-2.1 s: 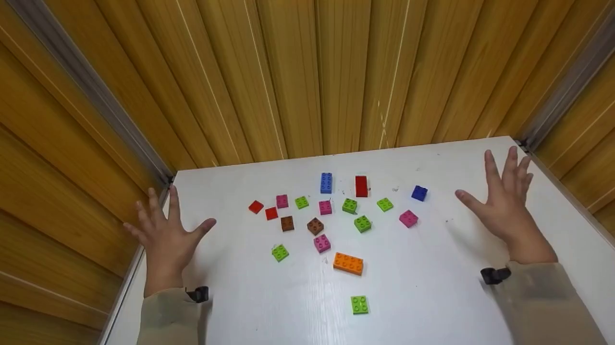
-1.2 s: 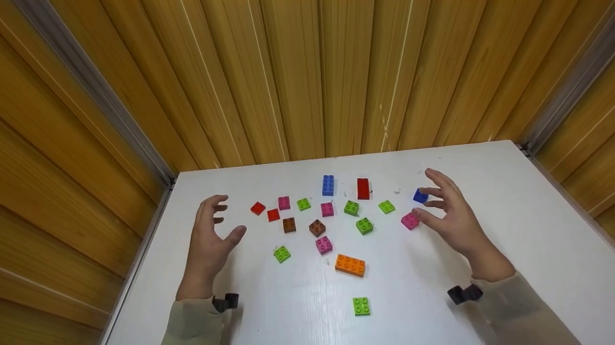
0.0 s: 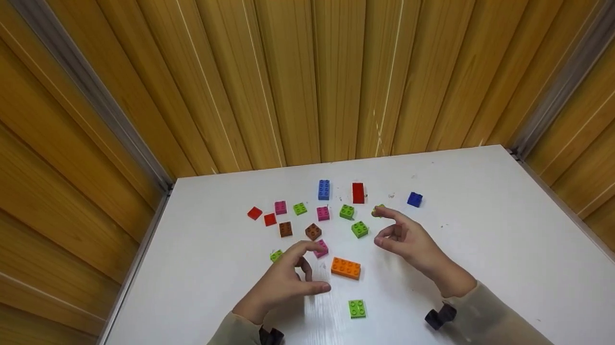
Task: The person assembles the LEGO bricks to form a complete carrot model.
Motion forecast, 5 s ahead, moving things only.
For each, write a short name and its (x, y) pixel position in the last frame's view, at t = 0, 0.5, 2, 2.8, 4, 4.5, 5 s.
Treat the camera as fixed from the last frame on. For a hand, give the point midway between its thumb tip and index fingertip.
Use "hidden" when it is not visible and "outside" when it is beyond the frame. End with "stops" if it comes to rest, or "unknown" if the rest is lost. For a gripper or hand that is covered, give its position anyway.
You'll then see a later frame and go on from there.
lime green square brick: (357, 309) (357, 309) (349, 289) (346, 273) (346, 277) stops
long orange brick: (346, 268) (346, 268) (352, 251) (352, 249) (346, 266) stops
left hand: (334, 268) (352, 294) (354, 295) (351, 278) stops
right hand: (379, 228) (364, 251) (365, 258) (366, 254) (359, 270) stops

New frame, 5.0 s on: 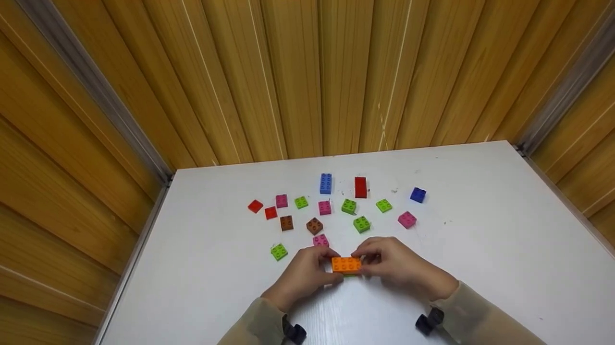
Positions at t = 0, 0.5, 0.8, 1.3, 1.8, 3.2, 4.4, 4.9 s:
long light blue brick: (326, 183) (326, 183) (326, 183) (326, 183) (326, 183) (326, 183) (332, 173) (330, 204)
left hand: (349, 273) (349, 274) (350, 275) (350, 275) (350, 275) (332, 188) (335, 182) (333, 214)

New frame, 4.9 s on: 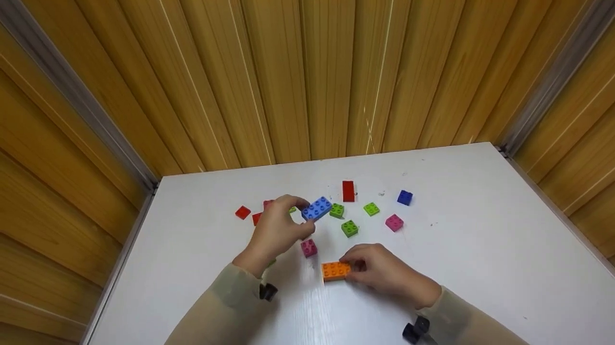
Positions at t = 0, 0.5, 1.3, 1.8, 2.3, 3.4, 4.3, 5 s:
long light blue brick: (316, 209) (312, 233) (317, 256) (323, 266) stops
left hand: (320, 219) (315, 243) (316, 263) (322, 272) (328, 273) (330, 273) (333, 273) (336, 269)

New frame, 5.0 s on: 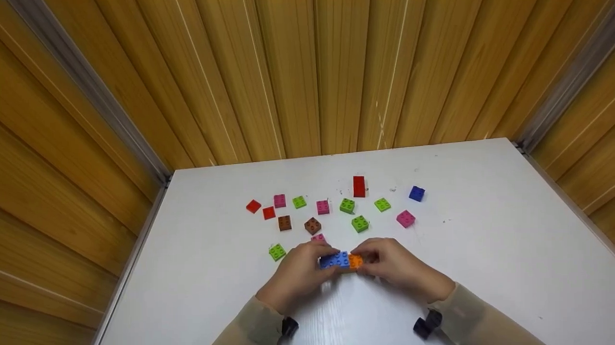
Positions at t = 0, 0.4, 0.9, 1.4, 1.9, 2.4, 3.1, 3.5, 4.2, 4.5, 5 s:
long red brick: (358, 186) (358, 186) (358, 186) (358, 186) (357, 186) (355, 187) (356, 188) (361, 206) (367, 237) (366, 251) (365, 255)
right hand: (358, 266) (360, 264) (370, 202) (367, 188) (366, 187) (363, 190) (362, 192) (367, 211) (373, 242) (372, 255) (369, 259)

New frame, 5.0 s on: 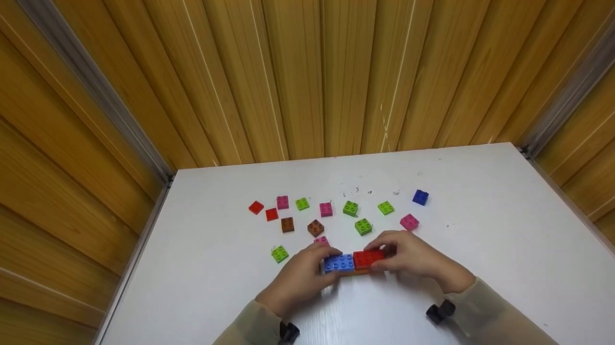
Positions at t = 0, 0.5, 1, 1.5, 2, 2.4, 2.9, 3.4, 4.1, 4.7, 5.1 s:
pink square brick: (322, 241) (322, 241) (322, 241) (322, 241) (322, 241) (322, 241) (322, 241) (323, 245) (319, 239) (327, 247) (331, 252)
left hand: (349, 269) (350, 267) (349, 266) (349, 267) (347, 265) (338, 261) (320, 250) (329, 249) (325, 244) (333, 251) (336, 258)

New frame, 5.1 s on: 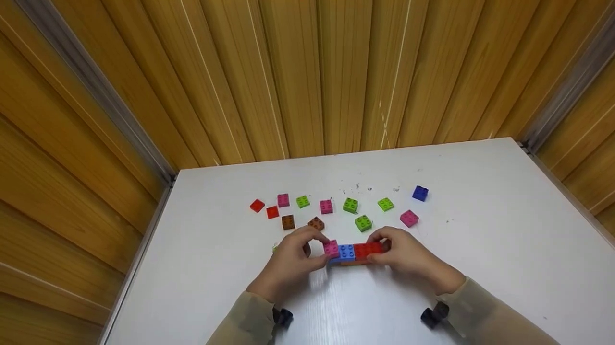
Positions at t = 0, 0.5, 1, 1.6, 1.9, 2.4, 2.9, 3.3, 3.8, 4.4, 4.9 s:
right hand: (372, 255) (373, 255) (373, 255) (372, 254) (372, 253) (372, 254) (371, 253) (372, 252) (380, 238) (414, 218) (415, 223)

